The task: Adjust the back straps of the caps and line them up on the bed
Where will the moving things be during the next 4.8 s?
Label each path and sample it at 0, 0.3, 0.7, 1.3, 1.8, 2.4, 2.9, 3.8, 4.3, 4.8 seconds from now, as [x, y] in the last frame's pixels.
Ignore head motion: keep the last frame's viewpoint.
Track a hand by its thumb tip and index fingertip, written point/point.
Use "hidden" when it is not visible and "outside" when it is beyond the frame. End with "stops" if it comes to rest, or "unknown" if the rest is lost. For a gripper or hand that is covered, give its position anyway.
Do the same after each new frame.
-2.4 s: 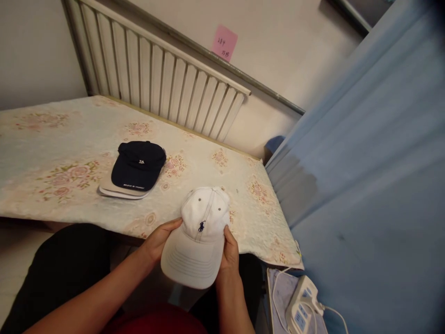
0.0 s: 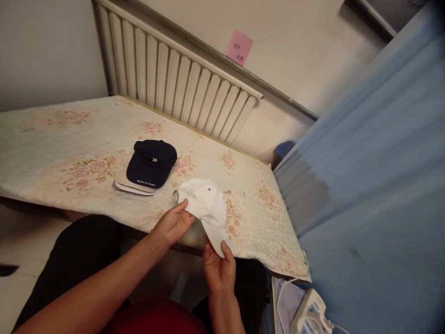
white cap with dark polo logo: [207, 206] [208, 206] [212, 213] [216, 216] [214, 218] [215, 214] [218, 215] [219, 194] stops
left hand: [189, 199]/[194, 190] [199, 207]/[203, 196] [209, 218]/[211, 204] [194, 205]/[198, 198] [197, 209]/[195, 203] [205, 214]/[206, 204] [191, 207]/[200, 204] [204, 194]/[210, 186] [196, 188]/[203, 181] [197, 187]/[206, 180]
right hand: [220, 242]/[221, 230] [229, 239]/[228, 230] [221, 228]/[222, 214] [227, 230]/[227, 221] [226, 225]/[226, 214] [220, 218]/[219, 207] [230, 219]/[228, 209] [239, 208]/[234, 200] [239, 208]/[235, 200] [247, 210]/[238, 201]

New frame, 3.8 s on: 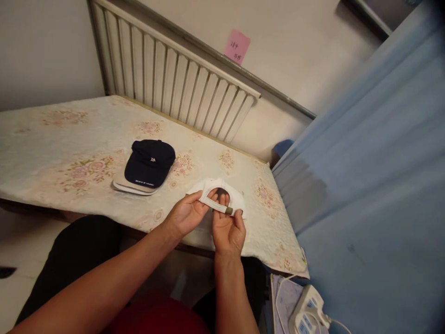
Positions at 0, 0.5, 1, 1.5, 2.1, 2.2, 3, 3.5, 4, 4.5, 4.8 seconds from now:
white cap with dark polo logo: [218, 193] [220, 193] [219, 191] [224, 199] [228, 206] [231, 207] [227, 210] [225, 215] [223, 211] [220, 221] [221, 187]
left hand: [203, 193]/[209, 185] [195, 187]/[202, 180] [196, 186]/[205, 179] [209, 196]/[217, 187] [208, 198]/[217, 192] [211, 200]/[220, 194] [193, 219]/[192, 208] [193, 214]/[194, 216] [212, 197]/[210, 200] [239, 194]/[233, 198] [243, 206]/[238, 210]
right hand: [238, 206]/[233, 198] [238, 207]/[233, 199] [246, 209]/[237, 200] [224, 207]/[224, 197] [237, 211]/[238, 201] [232, 212]/[238, 201] [242, 211]/[246, 202] [255, 209]/[257, 199] [266, 209]/[261, 206] [252, 204]/[233, 197] [250, 201]/[239, 197]

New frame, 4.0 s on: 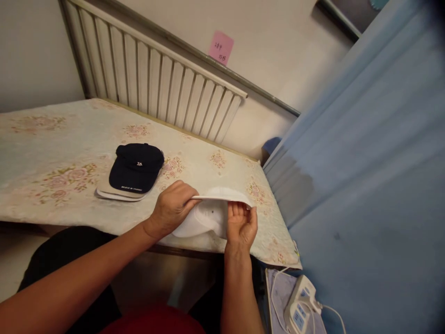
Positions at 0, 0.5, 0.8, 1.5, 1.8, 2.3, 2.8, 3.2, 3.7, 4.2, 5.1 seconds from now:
white cap with dark polo logo: [212, 212] [207, 222] [208, 187] [214, 202] [209, 208] [215, 213] [226, 211] [222, 220] [220, 229] [220, 220] [242, 175]
left hand: [200, 199]/[197, 201] [226, 194]/[221, 197] [231, 205]/[227, 209] [196, 198]/[200, 204] [198, 198]/[206, 200] [207, 201]/[214, 201] [219, 201]/[223, 199] [219, 207]/[226, 206] [214, 209]/[224, 211] [213, 203]/[224, 208] [204, 207]/[203, 211]
right hand: [255, 206]/[250, 203] [240, 202]/[221, 196] [238, 199]/[227, 196] [228, 221]/[229, 211] [226, 227]/[226, 214] [234, 228]/[231, 218] [245, 223]/[242, 214] [247, 222]/[240, 213] [248, 219]/[237, 211] [243, 237]/[238, 226] [247, 189]/[248, 184]

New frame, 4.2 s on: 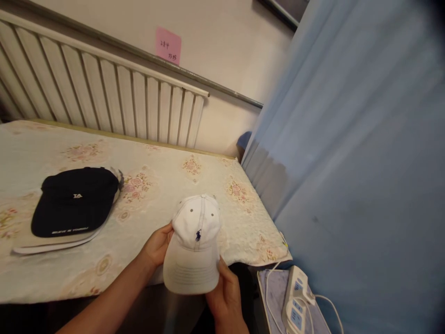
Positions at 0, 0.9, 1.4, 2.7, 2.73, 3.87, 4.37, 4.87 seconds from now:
white cap with dark polo logo: [194, 241] [218, 179] [221, 191] stops
black cap with white lettering: [75, 200] [75, 200] [75, 200] [75, 200] [75, 200] hidden hidden [98, 193]
left hand: [182, 223]/[197, 224] [178, 227]/[178, 231] stops
right hand: [219, 257]/[214, 243] [225, 193]/[225, 188] [231, 204]/[229, 201] [224, 220]/[223, 215] [224, 220]/[223, 216] [212, 240]/[209, 235] stops

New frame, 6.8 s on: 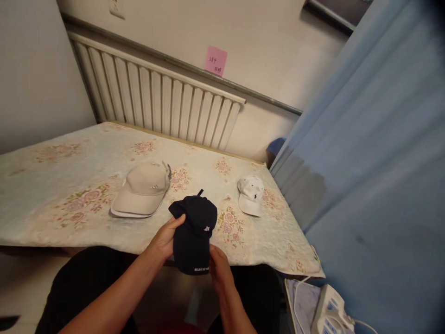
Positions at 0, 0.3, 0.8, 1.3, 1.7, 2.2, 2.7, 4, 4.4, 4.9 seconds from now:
black cap with white lettering: [194, 230] [198, 235] [200, 237] [196, 228] [197, 231] [194, 223] [192, 222] [211, 232] [212, 232] [208, 219]
left hand: [189, 217]/[192, 210] [199, 224]/[200, 216] [199, 221]/[200, 215] [186, 213]/[191, 208] [181, 211]/[193, 208] [184, 213]/[192, 205] [188, 215]/[196, 208] [194, 221]/[205, 216] [191, 220]/[197, 212] [190, 209]/[196, 203]
right hand: [210, 245]/[204, 244] [209, 241]/[214, 230] [211, 244]/[219, 230] [217, 248]/[212, 247] [218, 251]/[217, 246] [231, 251]/[220, 247] [226, 254]/[226, 249] [215, 240]/[214, 230] [217, 239]/[215, 232] [213, 225]/[212, 221]

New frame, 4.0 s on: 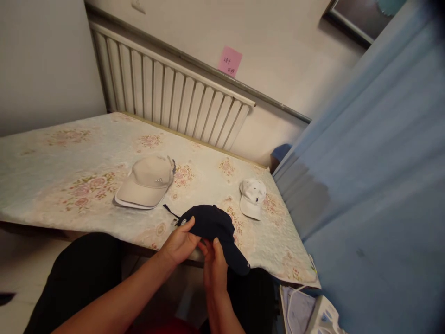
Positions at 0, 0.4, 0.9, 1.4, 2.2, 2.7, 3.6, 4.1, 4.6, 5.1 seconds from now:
black cap with white lettering: [212, 230] [213, 230] [210, 217] [203, 213] [202, 213] [203, 213] [208, 214] [210, 214] [202, 212] [202, 213]
left hand: [197, 217]/[207, 214] [193, 216]/[199, 209] [192, 205]/[199, 200] [188, 205]/[193, 202] [187, 205]/[191, 199] [187, 206]/[190, 209] [184, 209]/[187, 206] [181, 211]/[184, 211] [178, 202]/[183, 205] [184, 214]/[184, 213]
right hand: [216, 238]/[215, 228] [218, 238]/[216, 230] [214, 223]/[214, 219] [203, 214]/[202, 211] [202, 211]/[203, 207] [200, 209]/[197, 210] [205, 208]/[208, 209] [209, 208]/[211, 210] [211, 208]/[215, 207] [209, 206]/[213, 205]

